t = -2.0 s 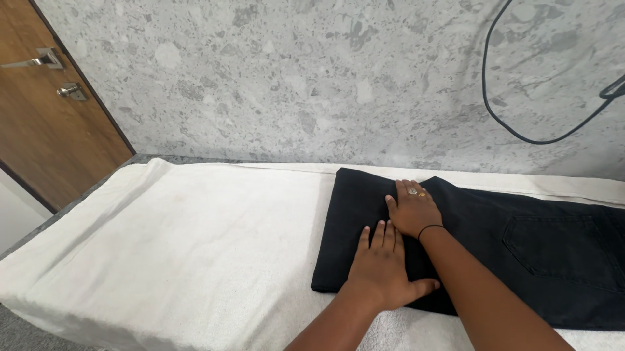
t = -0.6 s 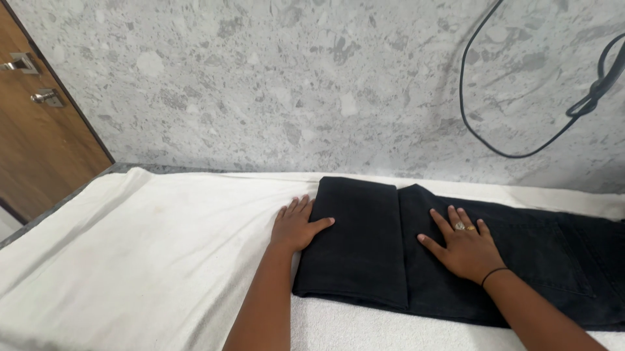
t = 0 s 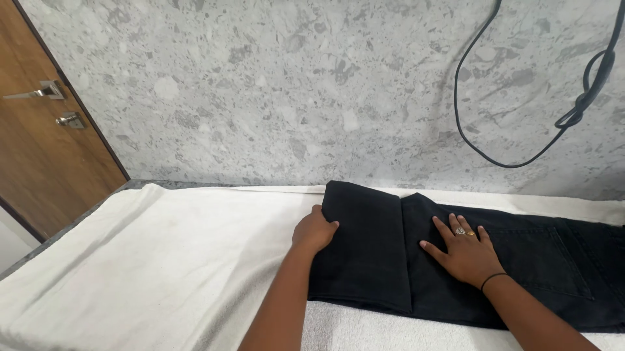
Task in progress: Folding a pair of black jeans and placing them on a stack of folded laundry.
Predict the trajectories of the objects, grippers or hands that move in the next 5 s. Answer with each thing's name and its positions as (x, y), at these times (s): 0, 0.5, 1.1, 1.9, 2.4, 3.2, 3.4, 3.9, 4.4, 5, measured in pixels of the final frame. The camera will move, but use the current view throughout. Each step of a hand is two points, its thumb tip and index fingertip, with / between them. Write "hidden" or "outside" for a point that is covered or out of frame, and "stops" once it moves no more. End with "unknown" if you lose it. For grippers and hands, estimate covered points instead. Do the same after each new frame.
black jeans: (459, 259) (436, 261) (432, 263) (432, 263) (432, 263) (432, 263) (432, 263) (432, 263) (432, 263) (438, 257)
left hand: (339, 223)/(322, 210) (304, 206)/(293, 196) (366, 241)/(365, 211) (383, 261)/(366, 224) (372, 255)/(362, 225) (378, 253)/(365, 219) (375, 250)/(357, 220) (324, 271)/(301, 243) (340, 220)/(330, 201) (315, 221)/(291, 220)
right hand: (424, 245)/(438, 218) (455, 235)/(470, 212) (368, 233)/(369, 214) (442, 235)/(449, 218) (526, 219)/(541, 212) (404, 253)/(414, 227) (422, 251)/(430, 229) (417, 246)/(426, 227) (316, 273)/(336, 237) (337, 254)/(360, 232)

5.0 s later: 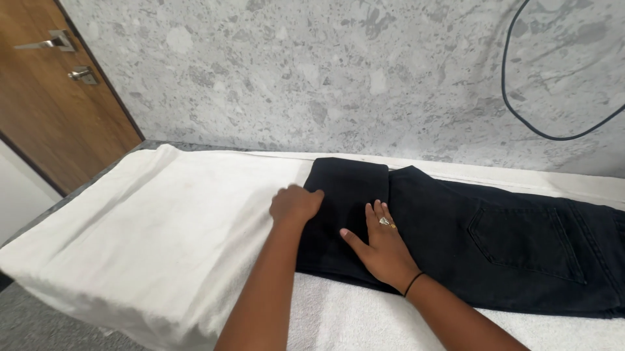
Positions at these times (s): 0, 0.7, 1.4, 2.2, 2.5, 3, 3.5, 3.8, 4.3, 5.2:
black jeans: (459, 237) (493, 250) (525, 259) (531, 263) (552, 282) stops
left hand: (322, 192)/(297, 191) (379, 163)/(352, 158) (454, 219)/(442, 187) (453, 210)/(435, 176) (453, 218)/(436, 182) (487, 203)/(480, 182) (499, 231)/(489, 196) (482, 228)/(470, 191) (450, 243)/(450, 207) (416, 210)/(383, 182)
right hand: (344, 229)/(371, 206) (419, 174)/(403, 188) (474, 198)/(464, 211) (466, 209)/(488, 193) (458, 225)/(492, 197) (437, 259)/(467, 218) (437, 297)/(459, 256) (449, 290)/(463, 253) (424, 208)/(429, 191) (465, 198)/(496, 180)

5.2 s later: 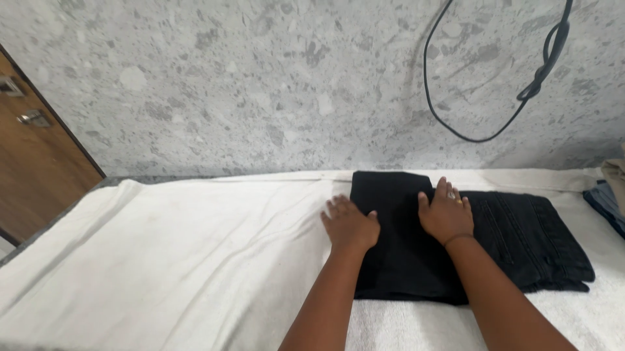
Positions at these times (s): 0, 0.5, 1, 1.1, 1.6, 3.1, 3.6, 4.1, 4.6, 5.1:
black jeans: (461, 240) (461, 240) (461, 240) (461, 240) (453, 252) (483, 247) (483, 247) (483, 247) (481, 251) (483, 258)
left hand: (377, 213)/(346, 190) (401, 213)/(390, 189) (429, 236)/(403, 198) (443, 251)/(415, 209) (442, 252)/(409, 215) (376, 193)/(348, 183) (409, 219)/(393, 194) (408, 224)/(379, 195) (495, 290)/(474, 243) (382, 204)/(386, 193)
right hand: (418, 198)/(442, 180) (367, 284)/(395, 237) (419, 204)/(409, 202) (412, 192)/(411, 185) (402, 182)/(406, 189) (433, 186)/(440, 178) (411, 220)/(414, 201) (428, 192)/(450, 184) (429, 176)/(428, 178) (431, 173)/(446, 173)

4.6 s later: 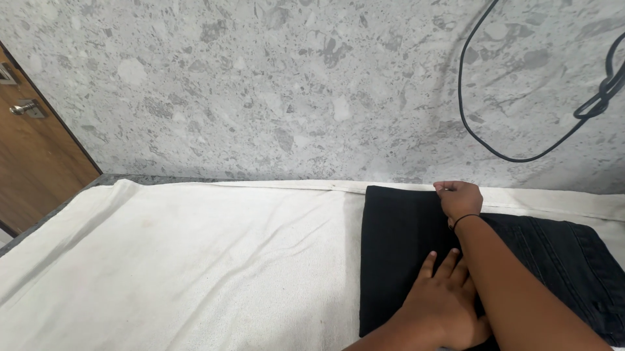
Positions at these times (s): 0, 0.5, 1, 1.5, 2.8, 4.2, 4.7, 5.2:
black jeans: (486, 270) (489, 278) (489, 272) (485, 270) (495, 282) stops
left hand: (498, 316)/(479, 263) (384, 216)/(389, 203) (366, 186)/(360, 199) (368, 188)/(363, 210) (394, 219)/(369, 190) (370, 217)/(343, 201) (400, 248)/(385, 216) (364, 243)/(347, 222)
right hand: (436, 187)/(435, 188) (439, 184)/(455, 185) (438, 191)/(455, 203) (434, 196)/(451, 205) (399, 252)/(414, 220) (438, 209)/(450, 192) (404, 238)/(402, 218) (419, 250)/(438, 223)

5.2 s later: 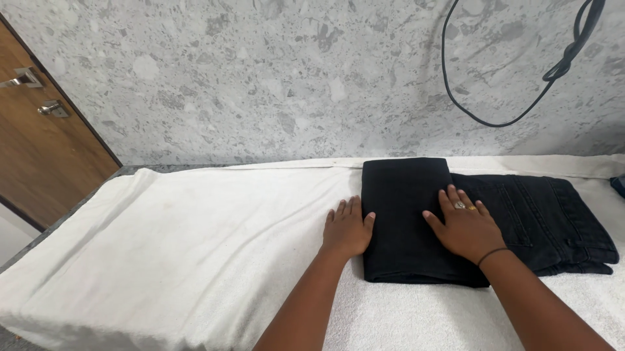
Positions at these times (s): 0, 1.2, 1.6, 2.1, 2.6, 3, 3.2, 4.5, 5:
left hand: (371, 213)/(355, 196) (437, 213)/(425, 175) (424, 221)/(421, 180) (390, 197)/(368, 175) (429, 200)/(409, 184) (432, 207)/(411, 187) (434, 209)/(412, 186) (476, 250)/(449, 204) (422, 208)/(399, 179)
right hand: (423, 216)/(440, 191) (412, 184)/(415, 173) (413, 185)/(412, 175) (435, 190)/(447, 168) (423, 222)/(422, 193) (430, 219)/(440, 193) (437, 218)/(449, 193) (472, 202)/(486, 203) (441, 194)/(437, 198)

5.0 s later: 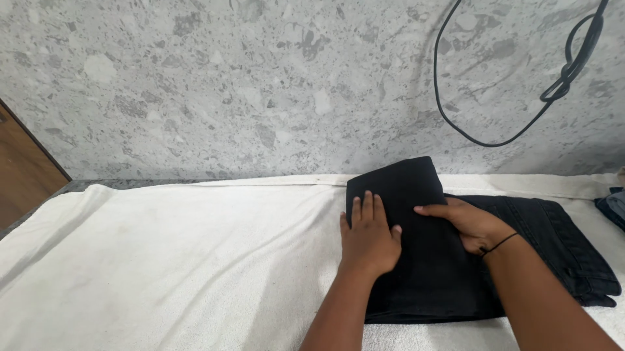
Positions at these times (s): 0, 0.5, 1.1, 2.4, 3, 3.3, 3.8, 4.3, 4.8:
left hand: (397, 228)/(374, 196) (408, 236)/(383, 202) (443, 300)/(402, 220) (466, 333)/(445, 244) (393, 229)/(374, 202) (413, 233)/(391, 205) (482, 336)/(479, 300) (489, 321)/(476, 314) (487, 328)/(476, 328)
right hand: (416, 212)/(412, 216) (417, 220)/(414, 225) (411, 216)/(408, 219) (425, 185)/(429, 191) (432, 244)/(451, 254) (436, 239)/(452, 244) (418, 207)/(434, 216) (415, 210)/(421, 214) (420, 186)/(425, 205)

